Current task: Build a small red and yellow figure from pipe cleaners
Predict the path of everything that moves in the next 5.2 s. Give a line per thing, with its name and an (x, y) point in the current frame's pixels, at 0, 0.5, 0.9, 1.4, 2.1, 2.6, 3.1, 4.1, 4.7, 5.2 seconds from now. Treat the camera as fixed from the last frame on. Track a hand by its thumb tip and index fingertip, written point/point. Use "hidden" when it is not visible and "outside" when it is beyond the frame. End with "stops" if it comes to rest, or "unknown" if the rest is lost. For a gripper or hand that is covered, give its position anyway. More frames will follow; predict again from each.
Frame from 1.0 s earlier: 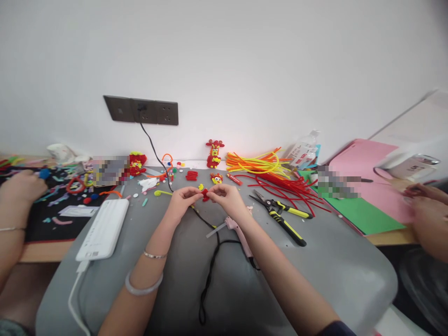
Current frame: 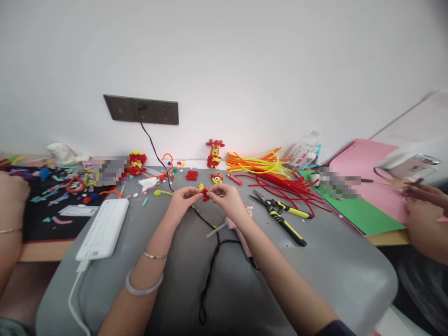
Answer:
red pipe cleaner figure body: (205, 195) (205, 195) (205, 195) (205, 194) (202, 190) (204, 194) (206, 206) (204, 205) (203, 202) (198, 185)
pink hot glue gun: (238, 232) (238, 232) (238, 232) (238, 232) (238, 232) (269, 223) (281, 226) (264, 221) stops
left hand: (205, 195)/(202, 193) (205, 195)/(202, 193) (204, 195)/(202, 193) (205, 195)/(202, 193) (201, 191)/(198, 190) (204, 197)/(201, 194) (204, 206)/(201, 206) (202, 206)/(199, 205) (200, 203)/(197, 204) (196, 188)/(192, 185)
right hand: (205, 192)/(207, 194) (207, 193)/(207, 195) (207, 193)/(207, 195) (207, 193)/(207, 195) (241, 239)/(258, 239) (260, 234)/(260, 225) (260, 234)/(244, 240) (252, 231)/(241, 243) (253, 233)/(253, 245) (263, 237)/(266, 222)

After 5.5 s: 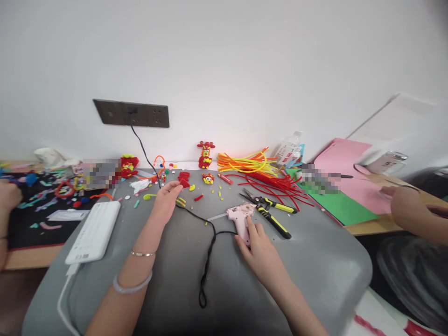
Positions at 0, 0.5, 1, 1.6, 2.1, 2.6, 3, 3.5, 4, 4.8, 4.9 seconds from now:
red pipe cleaner figure body: (185, 184) (182, 184) (184, 185) (191, 189) stops
short red pipe cleaner piece: (198, 197) (198, 197) (198, 197) (213, 181) (199, 188) (199, 188) (198, 189) (198, 190) hidden hidden hidden
left hand: (183, 186)/(179, 184) (181, 186)/(178, 184) (182, 187)/(179, 184) (188, 191)/(186, 188) (191, 194)/(190, 193) stops
right hand: (239, 235)/(243, 219) (207, 193)/(204, 194) (200, 196)/(200, 197) (213, 184)/(215, 184) (199, 187)/(200, 190) (199, 187)/(200, 190) (197, 188)/(198, 190) (197, 189)/(198, 190) (198, 189)/(198, 190) (197, 193)/(196, 191) (198, 194)/(196, 191)

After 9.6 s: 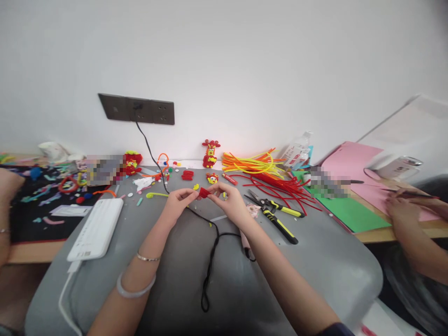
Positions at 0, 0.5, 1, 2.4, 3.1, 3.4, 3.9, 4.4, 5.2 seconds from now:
red pipe cleaner figure body: (204, 192) (205, 196) (205, 198) (207, 194) (206, 195) (206, 194) (207, 196) (207, 198) (190, 194)
left hand: (200, 192)/(200, 195) (204, 199)/(202, 194) (204, 199)/(201, 198) (204, 200)/(204, 198) (202, 199)/(201, 200) (202, 198)/(201, 198) (203, 200)/(201, 199) (203, 199)/(201, 201) (187, 193)/(185, 199)
right hand: (209, 195)/(207, 193) (211, 196)/(209, 196) (211, 198)/(210, 197) (209, 198)/(210, 196) (205, 202)/(210, 201) (205, 201)/(209, 201) (205, 203)/(210, 203) (209, 200)/(210, 199) (240, 223)/(252, 222)

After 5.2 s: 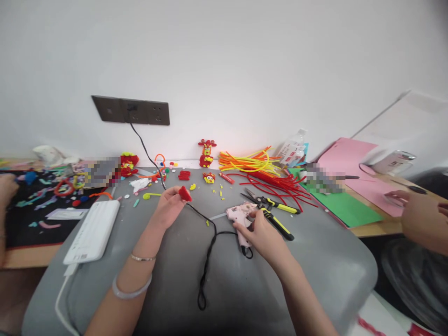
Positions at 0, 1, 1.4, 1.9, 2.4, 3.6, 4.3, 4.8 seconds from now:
red pipe cleaner figure body: (185, 194) (176, 200) (193, 203) (190, 204) (189, 207) (186, 198) (186, 185) (184, 183)
pink hot glue gun: (240, 220) (247, 209) (283, 207) (244, 220) (235, 219) (246, 220) (230, 220) (225, 222)
left hand: (182, 194)/(181, 199) (174, 198)/(172, 206) (190, 202)/(190, 206) (186, 202)/(184, 209) (186, 205)/(188, 207) (184, 196)/(182, 201) (182, 185)/(179, 188) (180, 183)/(179, 188)
right hand: (236, 222)/(249, 220) (242, 222)/(252, 209) (282, 212)/(260, 203) (250, 233)/(223, 229) (240, 230)/(218, 235) (250, 234)/(225, 230) (230, 239)/(235, 221) (223, 182)/(225, 187)

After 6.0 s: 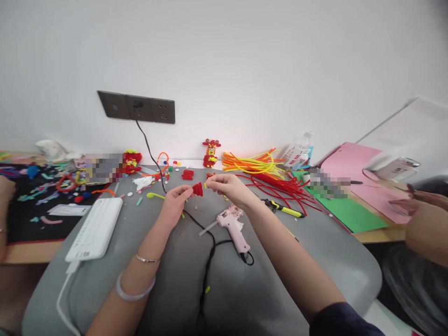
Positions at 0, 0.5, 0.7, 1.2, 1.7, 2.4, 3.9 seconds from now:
right hand: (205, 183)/(206, 187) (204, 184)/(205, 188) (204, 184)/(206, 188) (204, 185)/(205, 188) (205, 183)/(206, 187) (206, 180)/(209, 186) (222, 188)/(220, 184)

